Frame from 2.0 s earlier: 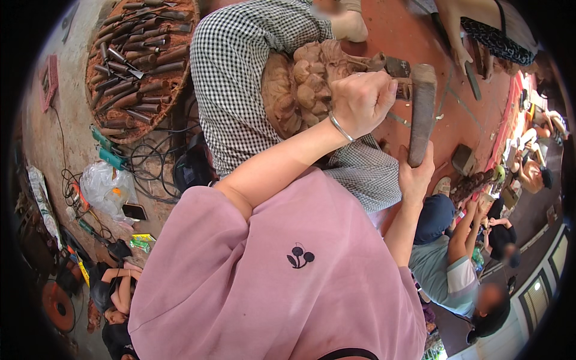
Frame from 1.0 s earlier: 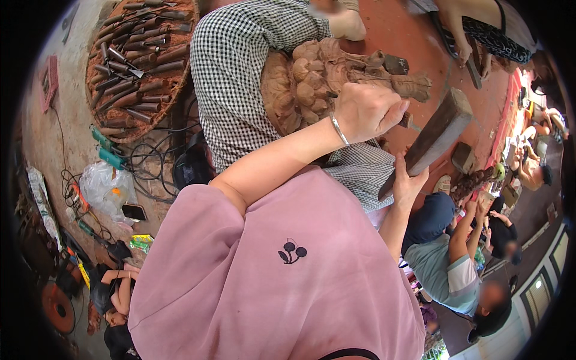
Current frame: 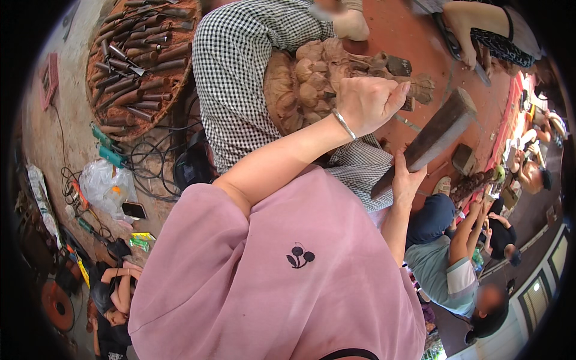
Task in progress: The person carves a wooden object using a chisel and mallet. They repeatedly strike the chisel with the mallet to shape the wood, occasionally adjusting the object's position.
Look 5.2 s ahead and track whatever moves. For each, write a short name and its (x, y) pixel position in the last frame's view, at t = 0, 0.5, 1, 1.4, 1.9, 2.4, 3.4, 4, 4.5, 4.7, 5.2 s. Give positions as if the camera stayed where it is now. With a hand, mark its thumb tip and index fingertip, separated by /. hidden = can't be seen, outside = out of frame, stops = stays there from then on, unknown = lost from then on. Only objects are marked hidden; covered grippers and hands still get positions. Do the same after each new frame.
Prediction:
dark-handled carving chisel: (404, 103) (406, 104) (405, 94) (397, 85) (392, 79) (390, 87) (287, 42) (356, 76) (369, 81) (371, 74) (369, 76)
long wooden mallet: (430, 141) (431, 135) (437, 134) (429, 126) (436, 129) (437, 130) (385, 138) (392, 136) (420, 130) stops
left hand: (407, 85)/(386, 100) (409, 86)/(390, 102) (407, 75)/(387, 92) (398, 66)/(380, 87) (388, 59)/(374, 82) (385, 67)/(374, 88) (293, 52)/(282, 41) (409, 89)/(385, 83) (409, 78)/(389, 81) (408, 74)/(387, 77) (406, 74)/(384, 81)
right hand: (396, 151)/(407, 145) (398, 149)/(409, 144) (406, 145)/(421, 135) (406, 144)/(420, 136) (407, 142)/(426, 128) (405, 146)/(421, 134) (368, 147)/(372, 144) (379, 142)/(378, 142) (403, 130)/(406, 119) (408, 130)/(411, 118) (404, 130)/(412, 119)

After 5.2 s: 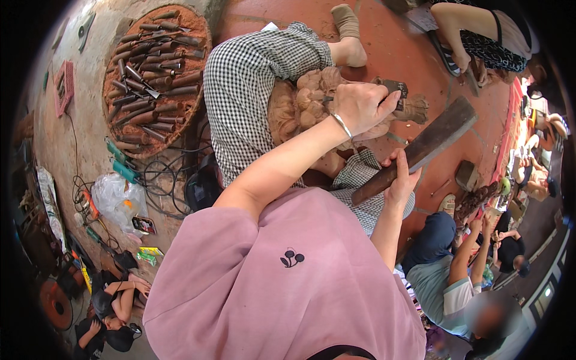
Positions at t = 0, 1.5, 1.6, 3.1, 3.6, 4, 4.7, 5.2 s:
dark-handled carving chisel: (364, 102) (363, 106) (363, 106) (362, 56) (348, 92) (311, 78) (304, 46) (368, 206)
long wooden mallet: (419, 151) (403, 147) (406, 149) (400, 130) (406, 147) (401, 153) (396, 154) (390, 166)
left hand: (397, 97)/(378, 105) (397, 102)/(375, 108) (397, 102)/(375, 108) (365, 58)/(361, 45) (350, 107)/(337, 89) (310, 86)/(303, 79) (325, 53)/(306, 52) (367, 212)/(368, 199)
right hand: (400, 151)/(408, 140) (377, 157)/(388, 151) (377, 157)/(387, 151) (381, 145)/(395, 135) (386, 156)/(394, 152) (383, 160)/(388, 159) (378, 162)/(383, 159) (375, 171)/(378, 166)

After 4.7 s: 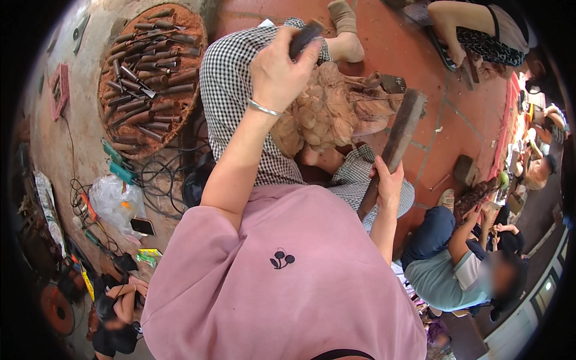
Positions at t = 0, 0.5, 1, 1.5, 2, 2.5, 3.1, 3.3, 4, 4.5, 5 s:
dark-handled carving chisel: (301, 40) (369, 201) (353, 196) (336, 156) (372, 153) (347, 75) (345, 79) (342, 78) (349, 72) (354, 83) (360, 92)
long wooden mallet: (395, 148) (389, 160) (374, 174) (368, 173) (368, 175) (369, 173) (395, 172) (403, 153) (416, 116) (419, 105) (411, 107)
left hand: (322, 47)/(303, 46) (368, 207)/(368, 194) (358, 206)/(356, 191) (337, 163)/(333, 150) (385, 164)/(384, 156) (343, 32)/(354, 66) (335, 40)/(349, 70) (329, 44)/(345, 72) (337, 45)/(353, 70) (342, 61)/(357, 88) (366, 66)/(366, 99)
right hand: (377, 156)/(382, 154) (375, 166)/(378, 161) (370, 168)/(367, 168) (366, 163)/(363, 168) (366, 164)/(364, 168) (367, 163)/(365, 168) (382, 180)/(386, 173) (390, 175)/(402, 156) (410, 146)/(425, 116) (434, 138)/(445, 108) (426, 155)/(436, 122)

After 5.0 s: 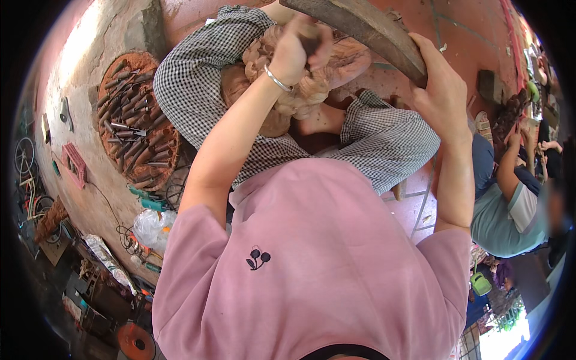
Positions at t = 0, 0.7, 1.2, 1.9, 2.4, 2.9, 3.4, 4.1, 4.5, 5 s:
dark-handled carving chisel: (310, 40) (323, 36) (340, 41) (339, 38) (336, 33) (338, 32) (347, 35) (344, 36) (349, 35) (359, 48)
long wooden mallet: (373, 29) (394, 43) (392, 50) (407, 61) (409, 58) (407, 54) (407, 55) (403, 64) (406, 56) (406, 60)
left hand: (300, 11)/(321, 44) (302, 16)/(332, 38) (326, 9)/(350, 24) (333, 9)/(345, 44) (330, 1)/(347, 31) outside/(353, 11) (343, 16)/(353, 44) (339, 6)/(353, 39) (340, 12)/(347, 45) (358, 23)/(362, 49)
right hand: (420, 79)/(411, 34) (408, 81)/(417, 44) (420, 97)/(424, 62) (405, 98)/(420, 75) (407, 91)/(423, 66) (411, 93)/(421, 64) (413, 94)/(421, 65) (403, 98)/(415, 75) (413, 95)/(425, 69) (409, 99)/(420, 75)

